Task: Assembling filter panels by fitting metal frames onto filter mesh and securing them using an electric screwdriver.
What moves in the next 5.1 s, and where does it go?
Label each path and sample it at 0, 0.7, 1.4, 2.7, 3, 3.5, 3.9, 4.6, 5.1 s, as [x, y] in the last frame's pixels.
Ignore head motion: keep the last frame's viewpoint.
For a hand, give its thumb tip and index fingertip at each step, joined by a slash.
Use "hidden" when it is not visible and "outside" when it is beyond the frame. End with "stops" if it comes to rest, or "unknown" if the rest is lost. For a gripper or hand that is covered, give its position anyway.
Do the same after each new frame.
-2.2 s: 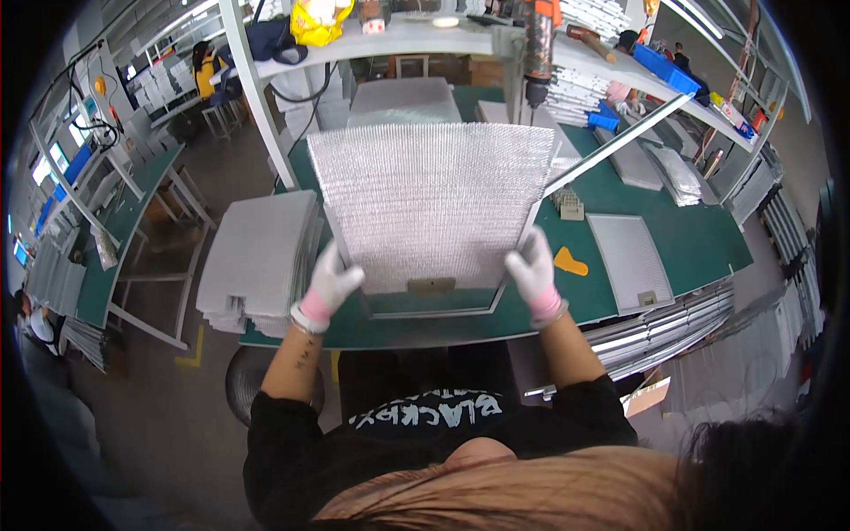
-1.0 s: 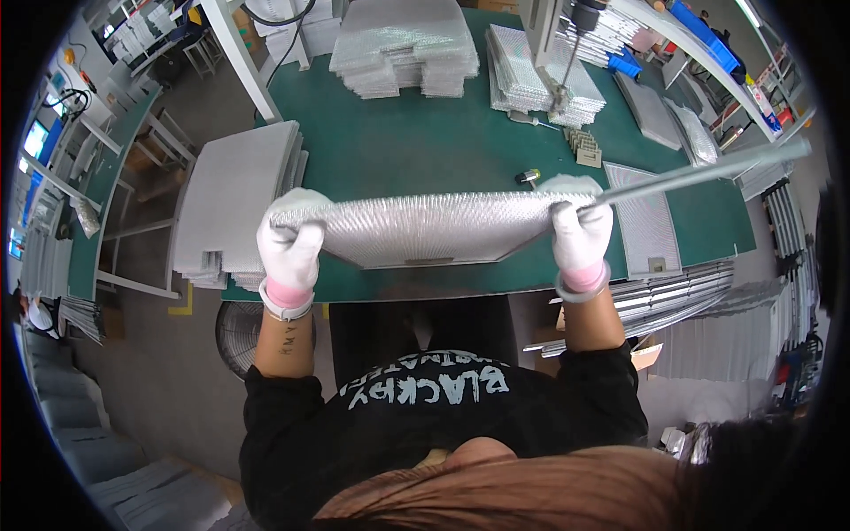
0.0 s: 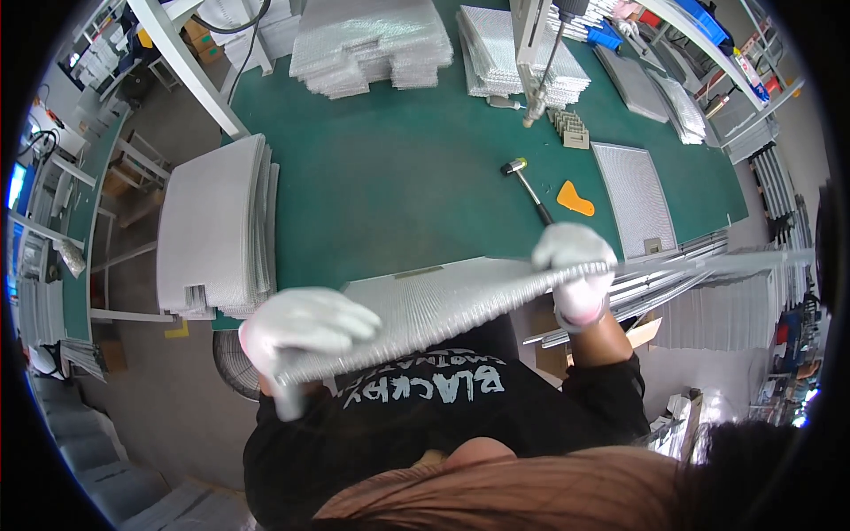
metal-framed mesh filter panel: [428, 305] [430, 364] [430, 265] [409, 283] [405, 231] [401, 247] [401, 245] [401, 238] [388, 268]
left hand: [294, 412]/[350, 354] [415, 324]/[429, 281] [304, 318]/[292, 287] [353, 286]/[344, 276] [369, 279]/[347, 266] [307, 260]/[298, 232] [291, 248]/[290, 241] [277, 229]/[280, 213] [303, 242]/[280, 228]
right hand: [548, 268]/[550, 271] [550, 395]/[546, 382] [541, 223]/[530, 221] [556, 272]/[545, 258] [538, 191]/[538, 180] [549, 200]/[543, 184] [540, 199]/[540, 186] [525, 192]/[522, 169] [475, 221]/[423, 215]

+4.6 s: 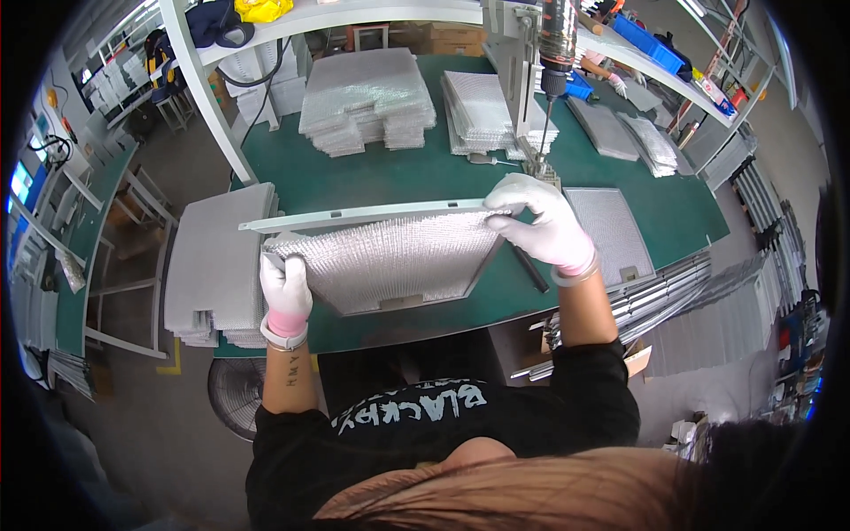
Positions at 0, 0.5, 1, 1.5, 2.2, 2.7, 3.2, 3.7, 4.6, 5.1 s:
metal-framed mesh filter panel: [396, 263] [386, 280] [379, 278] [374, 274] [386, 273] [442, 261] [378, 236] [388, 231] [383, 230] [382, 225]
black-handled mallet: [527, 264] [527, 264] [527, 264] [527, 264] [527, 264] [514, 248] [563, 261] [599, 218] [516, 260] [516, 260]
orange electric screwdriver with screw feeder: [558, 33] [558, 33] [558, 33] [558, 33] [558, 33] [558, 33] [558, 33] [558, 33] [558, 33] [568, 59]
left hand: [292, 255]/[297, 241] [317, 260]/[300, 247] [323, 237]/[266, 218] [289, 236]/[275, 218] [305, 244]/[290, 228] [459, 233]/[483, 221] [478, 240]/[486, 226] [480, 230]/[464, 216] [503, 234]/[468, 235] [499, 216]/[484, 224]
right hand: [495, 224]/[489, 204] [453, 243]/[413, 235] [429, 234]/[379, 223] [423, 227]/[374, 215] [424, 229]/[374, 218] [525, 266]/[528, 248] [580, 304]/[579, 282] [603, 278]/[604, 235] [531, 229]/[534, 197] [580, 3]/[567, 12]

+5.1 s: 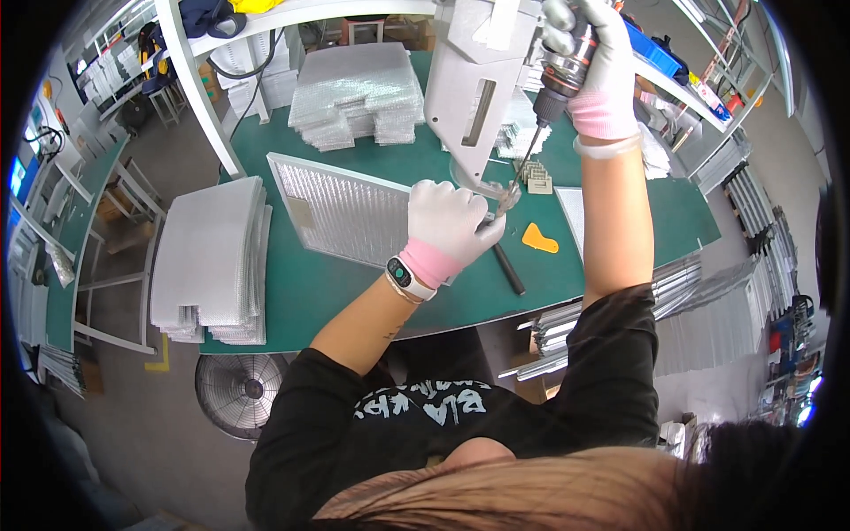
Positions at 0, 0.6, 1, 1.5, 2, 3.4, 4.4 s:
metal-framed mesh filter panel: [372, 220] [375, 217] [380, 217] [375, 220] [362, 304] [432, 353] [424, 354]
orange electric screwdriver with screw feeder: [568, 56] [524, 79] [519, 46] [542, 63] [557, 82] [470, 233] [513, 138]
left hand: [492, 214]/[476, 222] [493, 218]/[489, 212] [491, 228]/[488, 207] [497, 229]/[492, 200] [381, 391]/[373, 387] [428, 345]/[420, 329] [417, 338]/[408, 322]
right hand: [583, 0]/[569, 8] [536, 51]/[495, 48] [515, 64]/[481, 50] [527, 88]/[486, 53] [578, 29]/[543, 6] [464, 252]/[433, 181] [517, 110]/[483, 116]

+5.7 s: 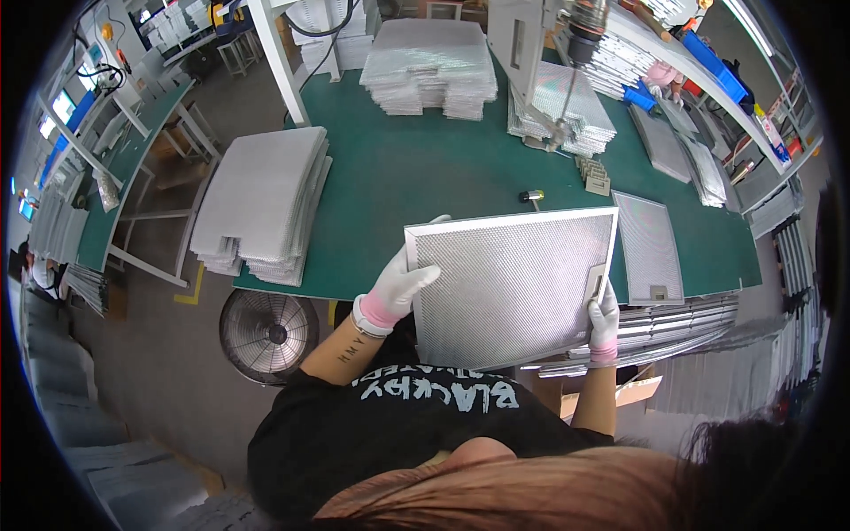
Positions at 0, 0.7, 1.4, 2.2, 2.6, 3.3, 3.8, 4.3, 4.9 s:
metal-framed mesh filter panel: [511, 285] [482, 232] [404, 166] [390, 164] [461, 282] [646, 246] stops
black-handled mallet: [534, 203] [534, 203] [571, 266] [550, 221] [540, 228] [527, 237] stops
notched mesh sheet: [259, 190] [259, 190] [259, 190] [259, 190] [259, 190] [260, 188] [221, 158] [410, 220] [424, 223]
notched mesh sheet: [429, 53] [429, 53] [429, 53] [429, 53] [429, 53] [429, 53] [429, 53] [429, 53] [431, 26]
left hand: [439, 262]/[440, 220] [437, 244]/[424, 242] [485, 191]/[474, 157] [476, 196]/[457, 179] [328, 260]/[394, 273] [282, 233]/[245, 217] [186, 174]/[189, 192] [425, 299]/[406, 272] [385, 69]/[366, 50]
right hand: [591, 303]/[603, 274] [559, 242]/[577, 220] [597, 300]/[588, 257] [565, 263]/[559, 222] [543, 270]/[546, 252] [659, 291]/[665, 287] [656, 293]/[664, 297] [515, 245]/[514, 223] [475, 65]/[489, 52]

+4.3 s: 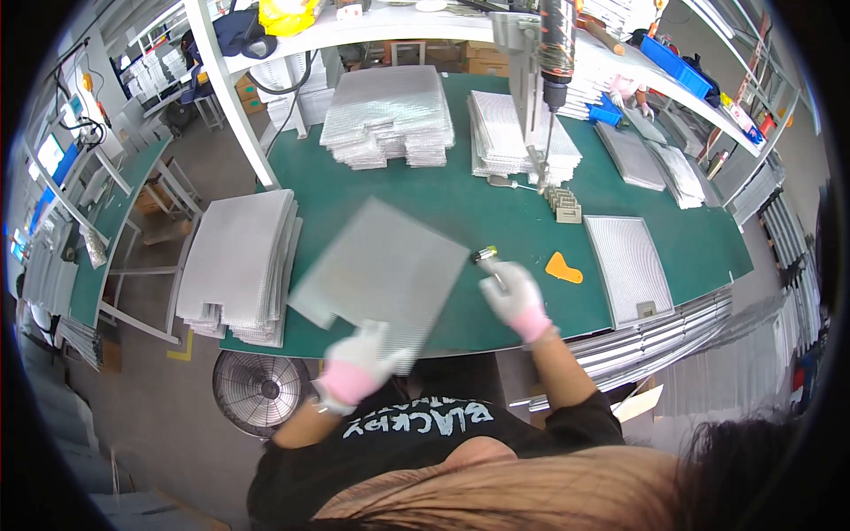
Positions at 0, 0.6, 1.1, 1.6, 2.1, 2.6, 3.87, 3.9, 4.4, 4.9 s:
notched mesh sheet: [385, 102] [398, 97] [395, 96] [380, 105] [382, 103] [393, 276] [395, 282] [405, 268] stops
notched mesh sheet: hidden hidden hidden hidden hidden [502, 123] [502, 123] [502, 123] [502, 123] [522, 132]
left hand: [404, 354]/[384, 329] [351, 126]/[331, 107] [364, 118]/[343, 109] [326, 102]/[318, 90] [327, 142]/[306, 121] [355, 332]/[332, 305] [356, 331]/[347, 298] [356, 331]/[348, 298] [365, 320]/[358, 291] [360, 320]/[354, 290]
right hand: [492, 291]/[489, 269] [437, 114]/[450, 97] [428, 108]/[441, 100] [430, 92]/[443, 81] [443, 135]/[459, 104] [454, 340]/[463, 316] [486, 264]/[493, 254] [497, 233]/[505, 223] [519, 174]/[531, 165] [508, 159]/[526, 149]

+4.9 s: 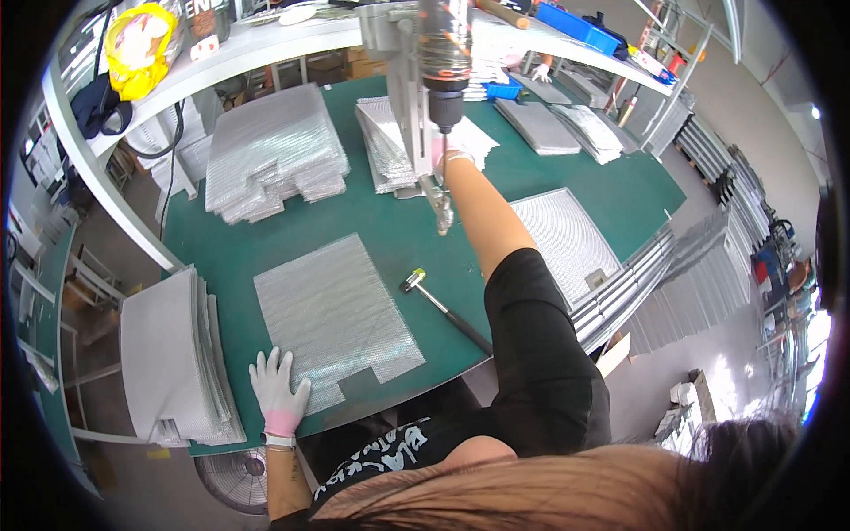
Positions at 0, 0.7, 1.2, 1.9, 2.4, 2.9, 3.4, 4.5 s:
notched mesh sheet: [414, 133] [442, 131] [289, 248] [328, 319] [333, 319] [338, 319] [348, 346] [348, 346]
small gray latch: hidden hidden hidden hidden [485, 210] [490, 204] [486, 216] [386, 427]
left hand: [306, 384]/[288, 356] [304, 376]/[287, 350] [332, 353]/[309, 322] [317, 370]/[281, 346] [319, 370]/[286, 347] [318, 376]/[299, 340] [386, 452]/[391, 449] [377, 422]/[389, 423]
right hand: [406, 165]/[421, 148] [437, 149]/[470, 126] [369, 357]/[395, 297] [392, 325]/[403, 276] [393, 327]/[397, 296] [479, 217]/[483, 195] [488, 230]/[490, 215] [414, 395]/[410, 406]

